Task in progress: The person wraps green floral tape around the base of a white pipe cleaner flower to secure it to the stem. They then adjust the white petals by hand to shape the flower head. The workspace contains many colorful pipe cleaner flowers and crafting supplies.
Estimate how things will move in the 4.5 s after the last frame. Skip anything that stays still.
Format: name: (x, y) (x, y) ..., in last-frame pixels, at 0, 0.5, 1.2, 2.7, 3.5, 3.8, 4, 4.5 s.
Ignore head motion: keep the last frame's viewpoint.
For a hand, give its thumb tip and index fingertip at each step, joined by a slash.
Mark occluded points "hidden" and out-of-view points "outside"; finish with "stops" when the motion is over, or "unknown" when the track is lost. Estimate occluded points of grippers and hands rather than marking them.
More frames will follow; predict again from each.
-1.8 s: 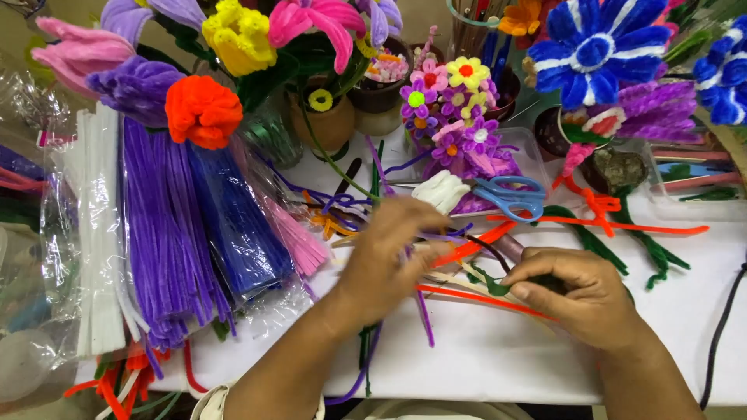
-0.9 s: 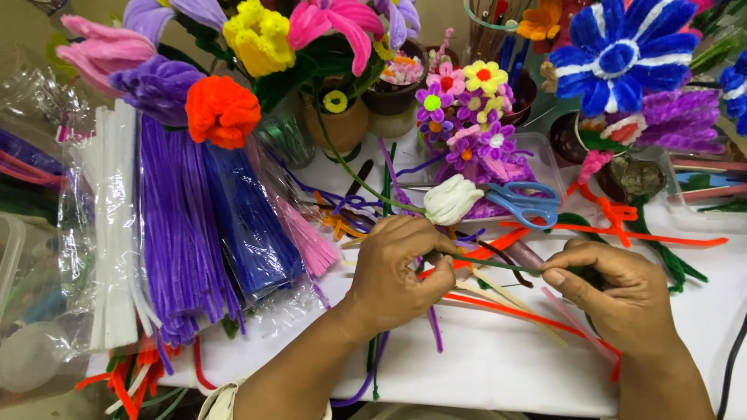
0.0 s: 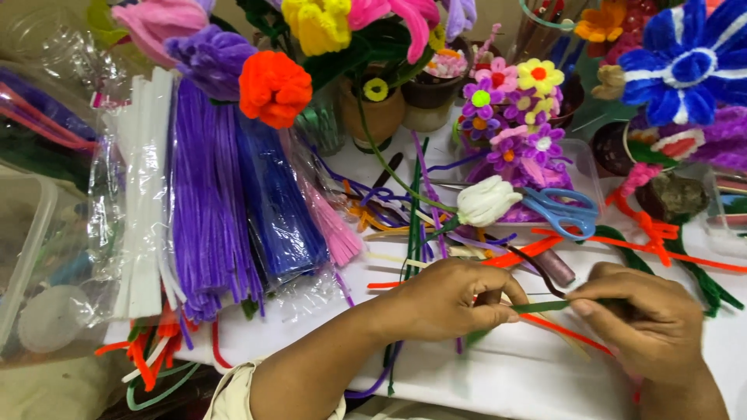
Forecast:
white pipe cleaner flower: (487, 201) (487, 201) (487, 201) (487, 203) (505, 190) (507, 195) (518, 204) (526, 205)
roll of green floral tape: (614, 309) (637, 329) (650, 336) stops
left hand: (509, 314)/(525, 308) (502, 311)/(510, 299) (500, 268)/(489, 273) (453, 230)/(434, 208) (469, 230)/(477, 212) (473, 235)/(480, 218) (485, 243)/(490, 231) (488, 248)/(491, 235)
right hand: (572, 304)/(570, 296) (644, 287)/(638, 278) (683, 266)/(675, 263) (566, 211)/(565, 211) (492, 241)/(490, 243) (487, 246)/(489, 242) (495, 239)/(503, 245) (501, 237)/(512, 253)

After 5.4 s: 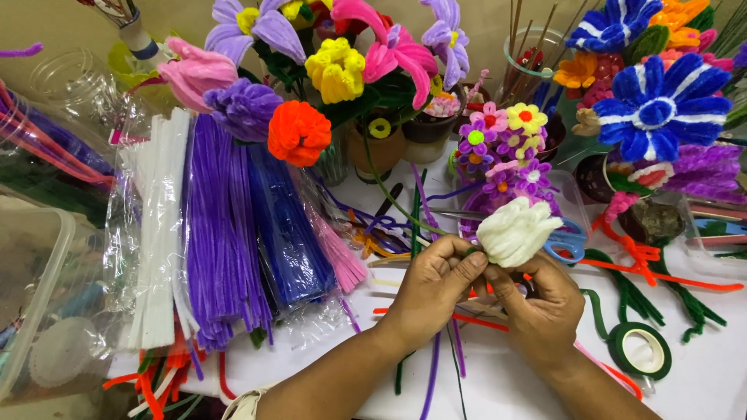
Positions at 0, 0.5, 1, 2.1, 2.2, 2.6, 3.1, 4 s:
white pipe cleaner flower: (516, 232) (515, 233) (512, 232) (516, 225) (516, 227) (528, 241) (643, 202) (530, 170)
left hand: (483, 259)/(486, 262) (480, 254)/(474, 259) (479, 254)/(471, 259) (484, 266)/(482, 262) (485, 267)/(483, 265) (499, 286)/(495, 285) (408, 231)/(414, 216) (494, 223)/(486, 203)
right hand: (491, 266)/(494, 268) (496, 270)/(496, 264) (495, 273)/(486, 246) (508, 267)/(509, 256) (509, 262)/(508, 255) (516, 283)/(496, 270) (608, 244)/(600, 246) (507, 211)/(502, 187)

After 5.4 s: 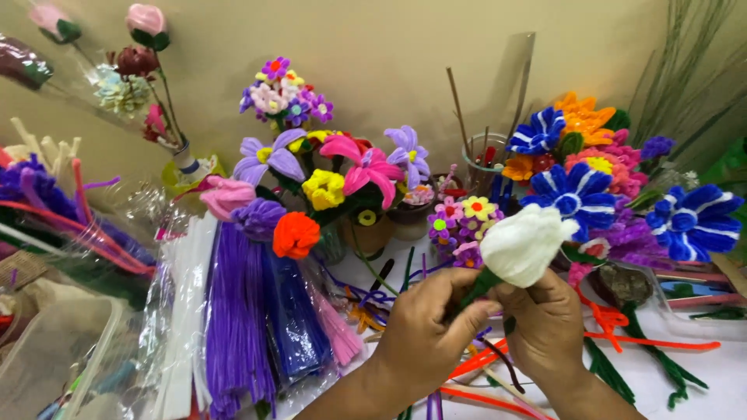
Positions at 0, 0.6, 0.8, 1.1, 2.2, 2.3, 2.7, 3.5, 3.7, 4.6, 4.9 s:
white pipe cleaner flower: (524, 245) (515, 242) (515, 241) (510, 232) (511, 233) (515, 235) (546, 223) (533, 242) (530, 243) (529, 255) (524, 239)
left hand: (494, 306)/(485, 281) (476, 289)/(484, 281) (477, 291)/(483, 290) (493, 290)/(500, 286) (488, 284)/(495, 297) (491, 286)/(501, 302) (420, 291)/(438, 268) (481, 284)/(483, 255) (474, 279)/(482, 257) (485, 286)/(488, 292) (505, 294)/(500, 281)
right hand: (503, 286)/(501, 271) (497, 280)/(497, 254) (505, 282)/(491, 262) (506, 273)/(497, 242) (499, 277)/(473, 269) (499, 279)/(506, 302) (525, 270)/(531, 235) (501, 280)/(506, 264) (500, 279)/(500, 267) (509, 293)/(507, 261) (510, 281)/(510, 251)

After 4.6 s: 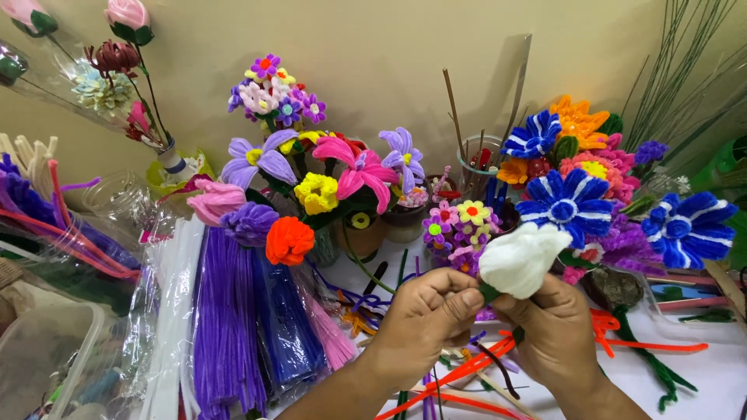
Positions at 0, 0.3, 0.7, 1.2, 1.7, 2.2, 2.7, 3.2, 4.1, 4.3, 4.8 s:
white pipe cleaner flower: (521, 260) (516, 244) (513, 243) (509, 242) (506, 239) (508, 240) (527, 234) (552, 238) (525, 253) (525, 253) (552, 268)
left hand: (477, 292)/(479, 298) (497, 301)/(492, 287) (476, 287)/(483, 289) (489, 291)/(492, 303) (481, 288)/(479, 289) (486, 292)/(485, 297) (473, 318)/(479, 288) (525, 342)/(493, 278) (472, 278)/(474, 260) (477, 281)/(484, 275) (489, 322)/(494, 298)
right hand: (500, 298)/(499, 265) (502, 286)/(501, 255) (501, 286)/(497, 260) (502, 285)/(495, 259) (495, 283)/(490, 262) (497, 285)/(480, 270) (507, 278)/(507, 252) (521, 288)/(533, 252) (496, 291)/(498, 252) (498, 287)/(499, 249) (516, 307)/(504, 273)

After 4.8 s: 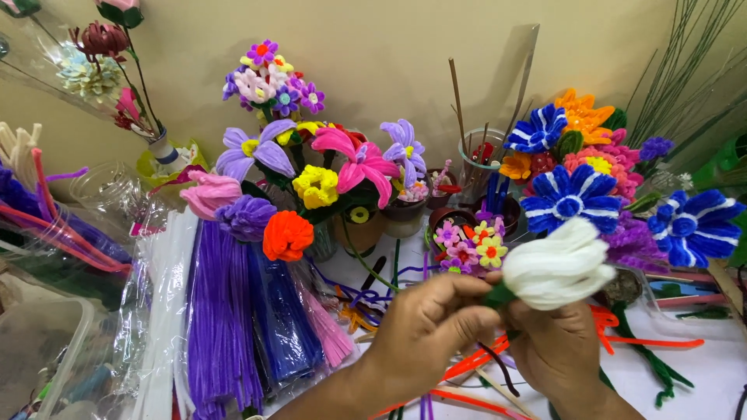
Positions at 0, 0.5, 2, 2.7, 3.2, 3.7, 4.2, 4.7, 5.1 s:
white pipe cleaner flower: (557, 266) (652, 256) (462, 270) (433, 260) (442, 253) (456, 254) (452, 264) (442, 255) (438, 252)
left hand: (493, 321)/(497, 296) (485, 320)/(476, 336) (491, 295)/(465, 262) (461, 271)/(448, 251) (463, 275)/(460, 240) (480, 293)/(463, 238) (468, 311)/(458, 250) (456, 302)/(450, 238) (451, 298)/(448, 228)
right hand: (518, 305)/(506, 270) (587, 289)/(578, 268) (476, 304)/(480, 314) (460, 302)/(453, 307) (469, 296)/(461, 303) (482, 286)/(472, 296) (484, 297)/(469, 310) (474, 304)/(462, 289) (478, 302)/(462, 299)

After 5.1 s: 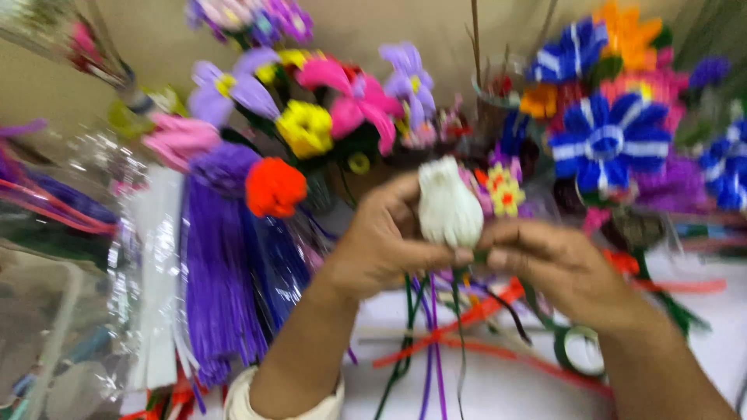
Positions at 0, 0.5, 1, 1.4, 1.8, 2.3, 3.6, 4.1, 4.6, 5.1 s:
white pipe cleaner flower: (449, 207) (428, 191) (429, 193) (427, 196) (434, 199) (443, 209) (458, 212) (438, 188) (448, 190) (457, 196)
blue-handled scissors: hidden (522, 253) (522, 253) (522, 253) (517, 248) (544, 267) (602, 313) (584, 285) (549, 272) (532, 278)
left hand: (465, 259)/(460, 178) (456, 246)/(444, 177) (459, 240)/(438, 180) (457, 242)/(438, 181) (453, 258)/(447, 185) (453, 263)/(456, 200) (468, 269)/(475, 192) (459, 242)/(450, 162) (469, 243)/(460, 164) (480, 251)/(472, 178)
right hand: (494, 261)/(475, 257) (661, 341)/(650, 332) (526, 400)/(514, 382) (620, 319)/(613, 304) (543, 257)/(539, 253) (573, 296)/(574, 261) (639, 363)/(647, 321) (582, 311)/(607, 306) (561, 287)/(555, 259) (543, 275)/(529, 242)

